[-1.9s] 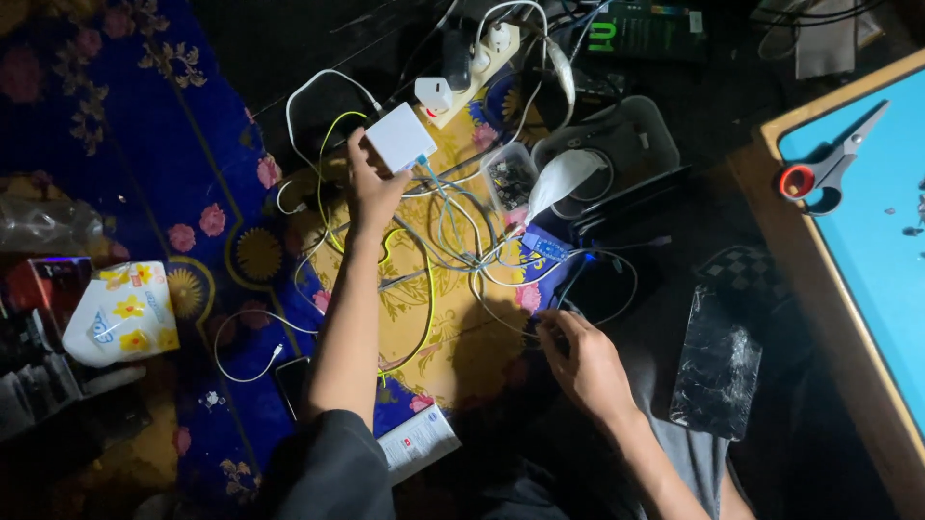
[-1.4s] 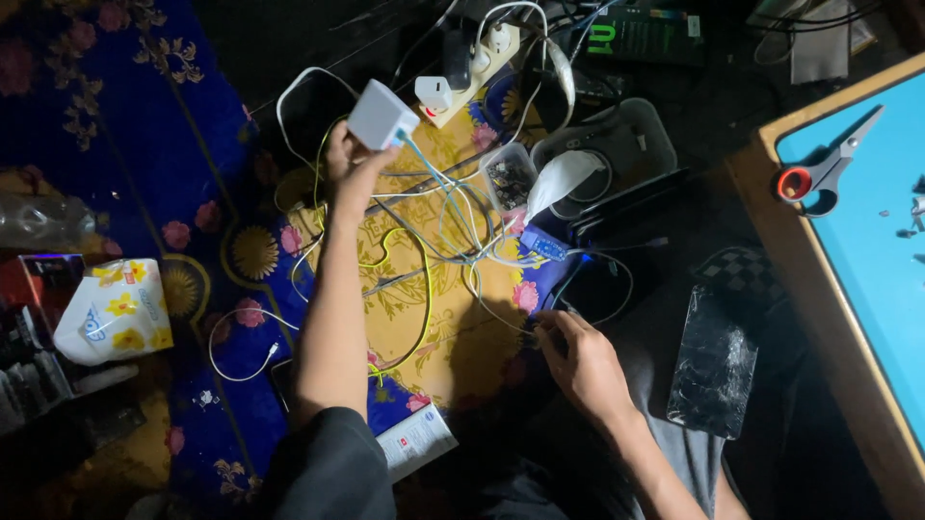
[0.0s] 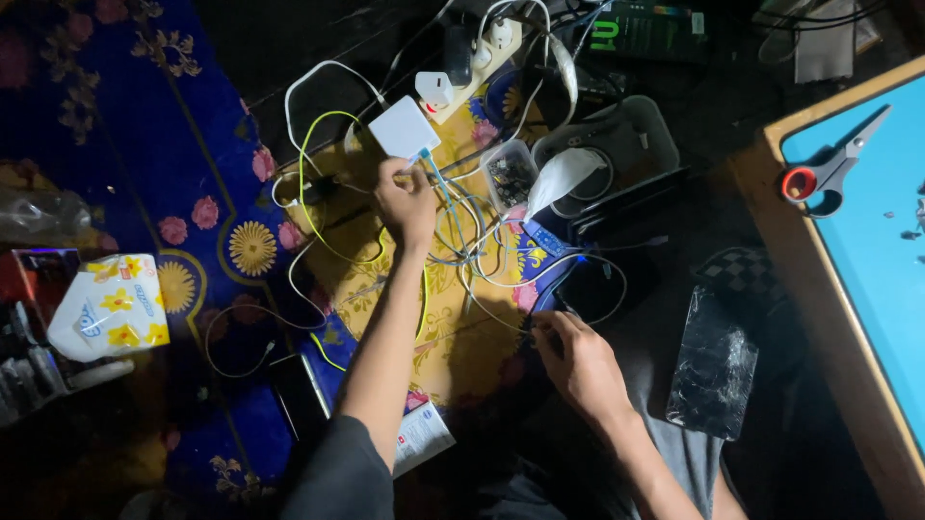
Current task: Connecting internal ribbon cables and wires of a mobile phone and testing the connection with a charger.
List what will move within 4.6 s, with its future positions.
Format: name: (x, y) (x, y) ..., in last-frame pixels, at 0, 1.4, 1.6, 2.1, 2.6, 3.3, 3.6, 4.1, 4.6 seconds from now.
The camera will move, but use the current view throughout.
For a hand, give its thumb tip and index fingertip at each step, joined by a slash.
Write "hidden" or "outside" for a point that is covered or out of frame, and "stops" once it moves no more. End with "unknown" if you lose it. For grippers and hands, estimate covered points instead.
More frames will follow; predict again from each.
white multi-port USB charger: (405, 131) (403, 111) (405, 110) (407, 111) (409, 115) (419, 135) stops
white charging cable: (488, 311) (465, 273) (465, 273) (465, 273) (466, 275) (505, 301) (501, 293) (513, 310) (516, 340)
left hand: (417, 167)/(410, 163) (407, 140)/(375, 94) (414, 141)/(376, 92) (414, 142)/(378, 96) (417, 149)/(383, 102) (431, 189)/(439, 170) (483, 278)/(492, 248) (504, 297)/(499, 305) (484, 270)/(488, 277)
right hand: (533, 334)/(533, 321) (447, 162)/(439, 147) (436, 152)/(431, 146) (438, 153)/(436, 152) (458, 188)/(459, 195) (522, 256)/(519, 244) (523, 293)/(506, 255) (535, 333)/(531, 311) (541, 355)/(541, 350)

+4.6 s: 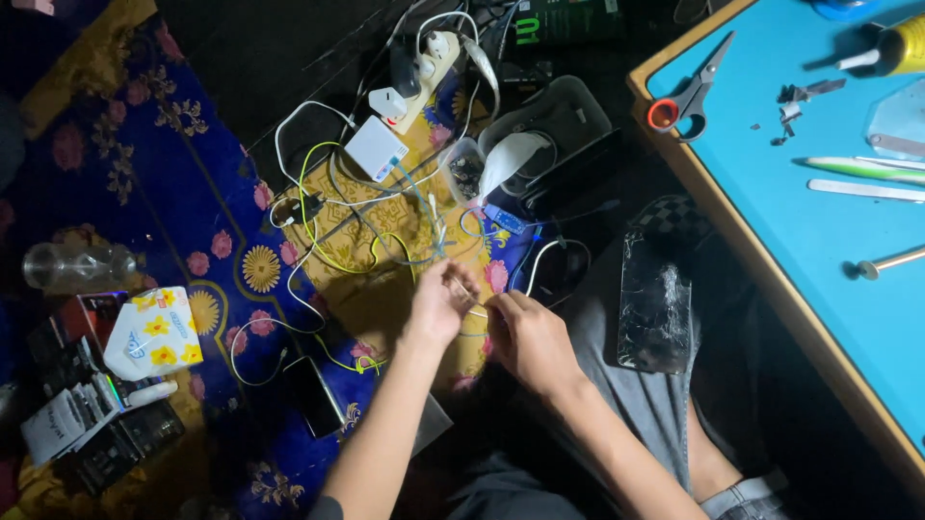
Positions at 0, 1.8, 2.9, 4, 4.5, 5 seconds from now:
white charging cable: (478, 312) hidden (433, 240) (459, 217) (468, 274) (478, 342)
left hand: (451, 257)/(455, 263) (448, 303)/(447, 321) (361, 106)/(363, 87) (390, 70)/(378, 79) (456, 237)/(475, 250) (484, 253)/(473, 258)

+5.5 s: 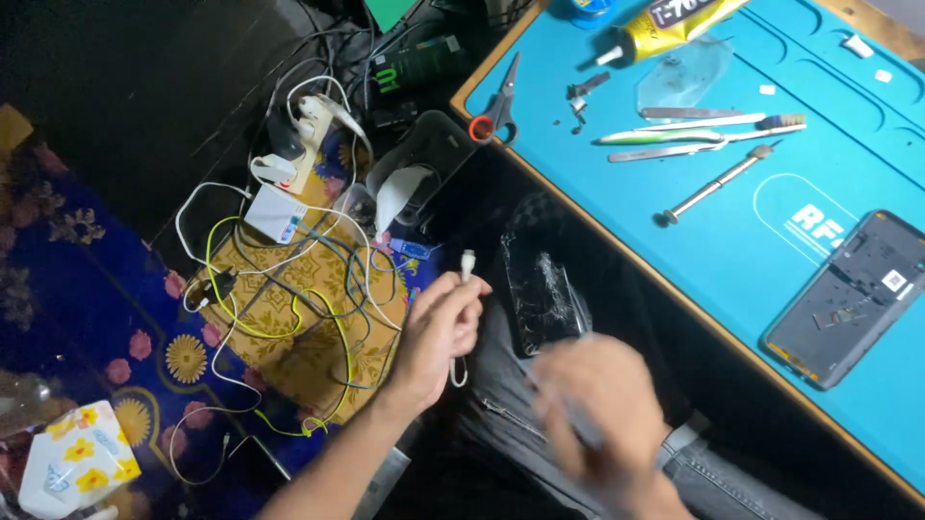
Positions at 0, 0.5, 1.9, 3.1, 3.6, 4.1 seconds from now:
white charging cable: (376, 309) (393, 317) (480, 275) (445, 262) (470, 271) (444, 246)
phone with cracked black screen: (542, 293) (547, 301) (780, 295) (765, 209) (645, 109) (635, 103)
scissors with red and black handles: (499, 107) (499, 107) (499, 107) (499, 107) (502, 99) (477, 80)
left hand: (482, 288)/(492, 299) (529, 292)/(511, 278) (680, 334)/(669, 357) (626, 271)/(622, 276) (514, 107)/(484, 74) (470, 92)/(472, 78)
right hand: (540, 409)/(535, 392) (555, 303)/(583, 289) (789, 313)/(905, 287) (743, 237)/outside (643, 134)/(736, 50) (636, 121)/(721, 47)

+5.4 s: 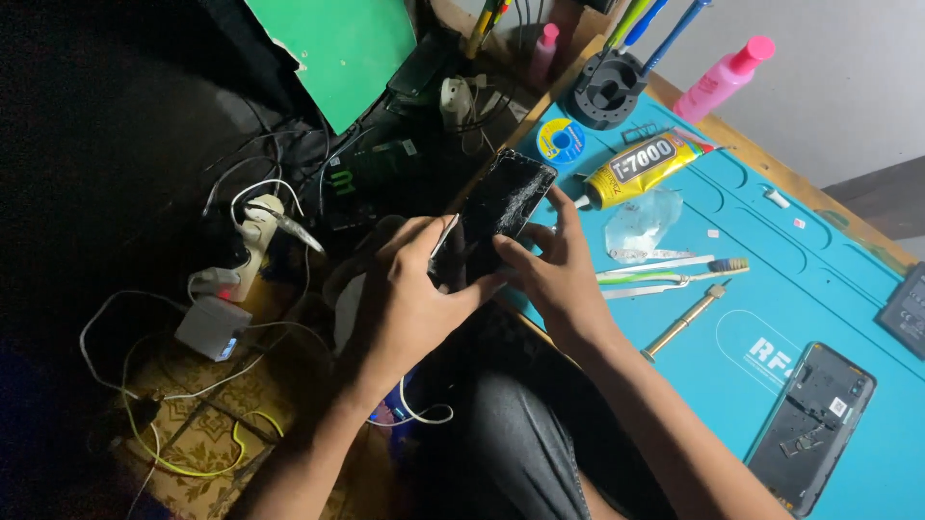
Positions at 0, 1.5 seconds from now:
white charging cable: (397, 419) (357, 396)
left hand: (498, 287)/(462, 226) (506, 283)/(521, 269)
right hand: (495, 236)/(550, 187) (550, 355)/(558, 298)

